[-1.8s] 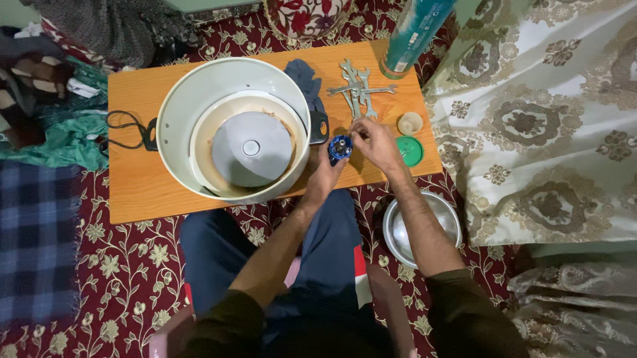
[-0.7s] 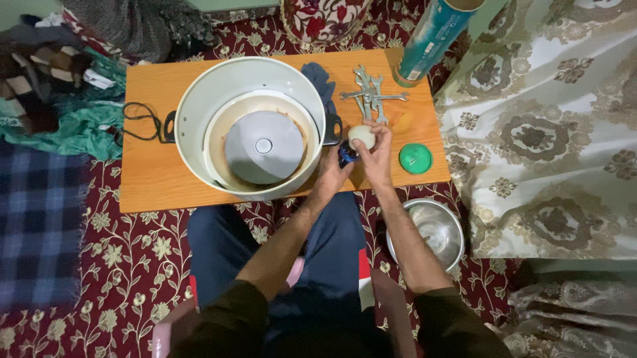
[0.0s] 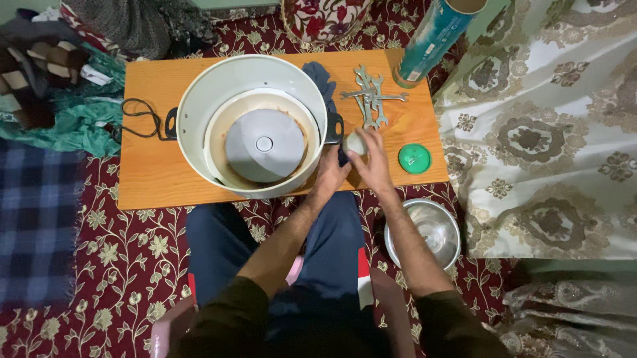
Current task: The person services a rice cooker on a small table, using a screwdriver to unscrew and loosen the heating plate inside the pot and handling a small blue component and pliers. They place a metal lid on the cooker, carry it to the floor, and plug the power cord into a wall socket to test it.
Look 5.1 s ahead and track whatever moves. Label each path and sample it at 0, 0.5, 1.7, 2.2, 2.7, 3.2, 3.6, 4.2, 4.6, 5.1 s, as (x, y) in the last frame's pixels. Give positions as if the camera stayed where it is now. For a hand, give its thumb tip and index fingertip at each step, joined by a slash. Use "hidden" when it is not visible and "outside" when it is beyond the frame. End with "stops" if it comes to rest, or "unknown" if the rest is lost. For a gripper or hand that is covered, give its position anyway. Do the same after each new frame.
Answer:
blue screwdriver bit holder: (343, 156) (341, 159) (407, 121) (413, 127) stops
translucent white cap: (354, 143) hidden (420, 103) (425, 113) stops
bunch of steel wrenches: (371, 96) (371, 96) (371, 96) (365, 96) (361, 93) (365, 98) (365, 96) (354, 94) (385, 87) (398, 102)
left hand: (356, 158)/(345, 132) (342, 156)/(344, 133) (348, 168)/(346, 146) (346, 177)/(345, 160) (345, 181)/(344, 166) (340, 181)/(341, 166) (344, 182)/(345, 168) (344, 179)/(346, 167) (374, 118)/(369, 112) (385, 147)/(383, 142)
right hand: (349, 153)/(360, 129) (344, 160)/(353, 133) (408, 115)/(431, 87) (374, 110)/(375, 88) (355, 95)/(355, 89) (365, 74)/(381, 78) (353, 112)/(367, 106) (353, 113)/(364, 107) (368, 85)/(371, 87) (382, 102)/(377, 103)

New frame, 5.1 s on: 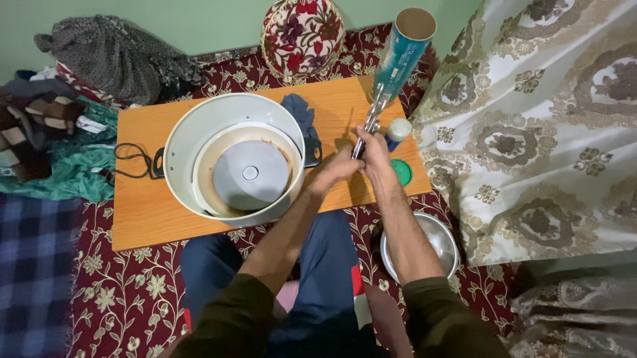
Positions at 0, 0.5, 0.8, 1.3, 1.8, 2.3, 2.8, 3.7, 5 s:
bunch of steel wrenches: (370, 121) (367, 129) (372, 122) (367, 126) (370, 127) (379, 126) (403, 113) (386, 107) hidden
tall teal cardboard tube: (402, 58) (402, 58) (402, 58) (402, 58) (402, 58) (402, 58) (401, 56) (363, 100) (362, 110)
left hand: (366, 165)/(365, 160) (363, 163)/(365, 160) (364, 161)/(363, 161) (362, 150)/(365, 146) (369, 155)/(373, 155) (377, 145)/(381, 140) (399, 105)/(383, 75) (356, 130)/(358, 126) (351, 138)/(357, 133)
right hand: (358, 123)/(354, 124) (357, 132)/(359, 127) (349, 133)/(361, 116) (350, 130)/(355, 113) (352, 129)/(352, 136) (368, 138)/(368, 132) (399, 104)/(402, 103) (369, 108)/(374, 105) (387, 107)/(382, 105)

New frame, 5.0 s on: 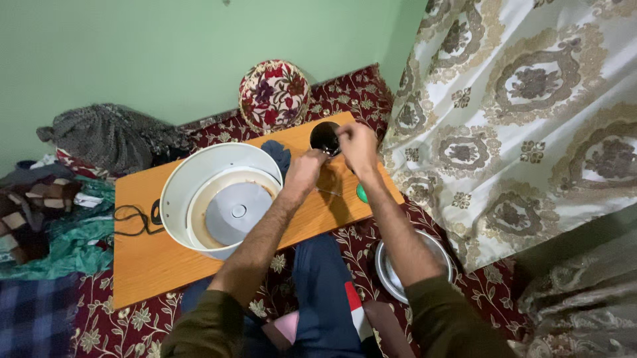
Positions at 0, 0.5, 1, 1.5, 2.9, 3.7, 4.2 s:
small thin wrench: (329, 192) (324, 191) (332, 179) (328, 135) hidden hidden hidden
tall teal cardboard tube: (326, 141) (320, 144) (308, 140) (314, 143) (329, 154) (330, 162) (338, 120)
green plastic lid: (363, 193) (363, 193) (363, 193) (363, 193) (329, 122) (324, 131) (340, 88)
left hand: (320, 165)/(325, 160) (318, 160)/(322, 157) (310, 132)/(310, 128) (321, 160)/(323, 155) (341, 151)/(308, 119) (338, 145)/(315, 118) (336, 169)/(324, 149)
right hand: (345, 135)/(341, 134) (328, 188)/(334, 187) (335, 182)/(342, 183) (329, 132)/(330, 128) (326, 139)/(329, 100) (324, 152)/(317, 113) (330, 109)/(336, 71)

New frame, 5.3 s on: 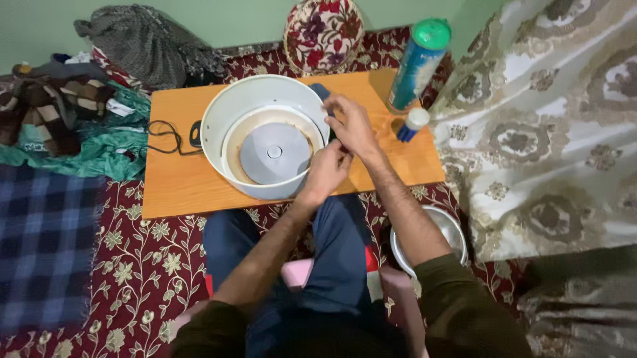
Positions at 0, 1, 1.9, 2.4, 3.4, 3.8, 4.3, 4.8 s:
metal pot with steel lid: (430, 242) (445, 255) (433, 257) (466, 242) (334, 72) (255, 107) (269, 129) (266, 130)
left hand: (350, 156)/(346, 148) (425, 239)/(425, 231) (413, 255)/(412, 221) (438, 235)/(435, 204) (279, 50)/(241, 4) (224, 111)/(195, 84) (244, 136)/(215, 113) (242, 131)/(212, 110)
right hand: (325, 119)/(325, 107) (468, 256)/(475, 251) (436, 261)/(467, 258) (479, 250)/(513, 247) (405, 24)/outside (298, 76)/(314, 53) (307, 105)/(320, 85) (308, 105)/(320, 84)

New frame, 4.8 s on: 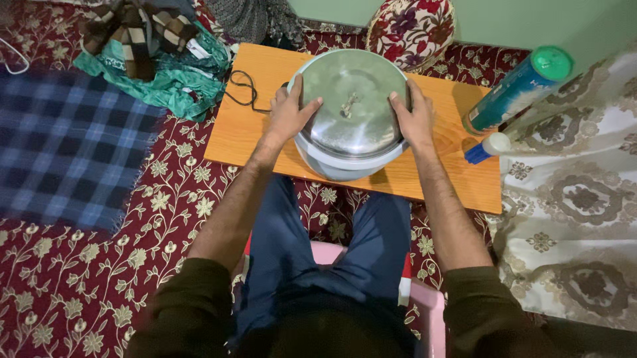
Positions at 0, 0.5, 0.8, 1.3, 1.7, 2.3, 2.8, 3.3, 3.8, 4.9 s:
metal pot with steel lid: (350, 109) (350, 109) (349, 107) (350, 105) (347, 102) (349, 106) (349, 107) (349, 105) (351, 104) (353, 78)
left hand: (320, 104)/(297, 75) (320, 90)/(306, 62) (328, 99)/(321, 73) (307, 87)/(298, 73) (307, 99)/(296, 80) (304, 101)/(295, 85) (304, 102)/(296, 82) (301, 106)/(294, 87) (302, 108)/(303, 88) (308, 110)/(308, 88)
right hand: (393, 97)/(410, 80) (383, 98)/(404, 71) (372, 105)/(391, 77) (383, 100)/(391, 87) (377, 101)/(388, 83) (378, 107)/(387, 88) (385, 105)/(391, 90) (389, 107)/(394, 92) (380, 113)/(383, 94) (382, 119)/(388, 99)

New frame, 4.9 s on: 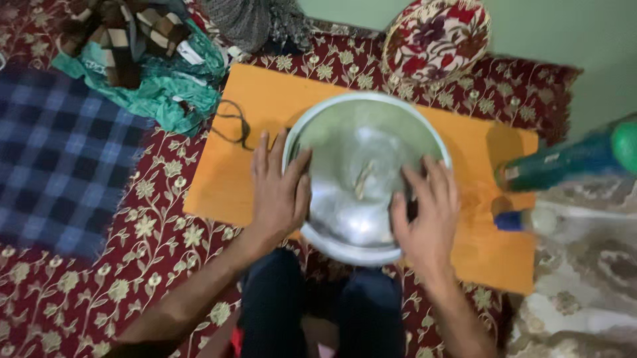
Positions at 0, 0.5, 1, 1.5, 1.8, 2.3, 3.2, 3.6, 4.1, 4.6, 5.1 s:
metal pot with steel lid: (365, 177) (374, 165) (376, 165) (338, 177) stops
black power cord: (232, 123) (232, 123) (232, 123) (232, 123) (232, 123) (232, 123) (232, 123) (232, 123) (210, 149) (234, 141) (240, 129)
left hand: (305, 177)/(306, 149) (335, 187)/(346, 153) (339, 184)/(345, 172) (318, 222)/(341, 197) (259, 219)/(303, 196) (270, 188)/(311, 175) (248, 142)/(294, 168) (253, 144)/(267, 154) (231, 129)/(234, 138) (305, 177)/(308, 181) (349, 179)/(353, 182)
right hand: (399, 196)/(408, 171) (358, 204)/(374, 163) (351, 212)/(365, 162) (323, 201)/(358, 159) (315, 209)/(370, 209) (288, 218)/(354, 224) (250, 157)/(294, 204) (245, 153)/(271, 201) (232, 157)/(220, 206) (234, 151)/(222, 170) (235, 138)/(235, 133)

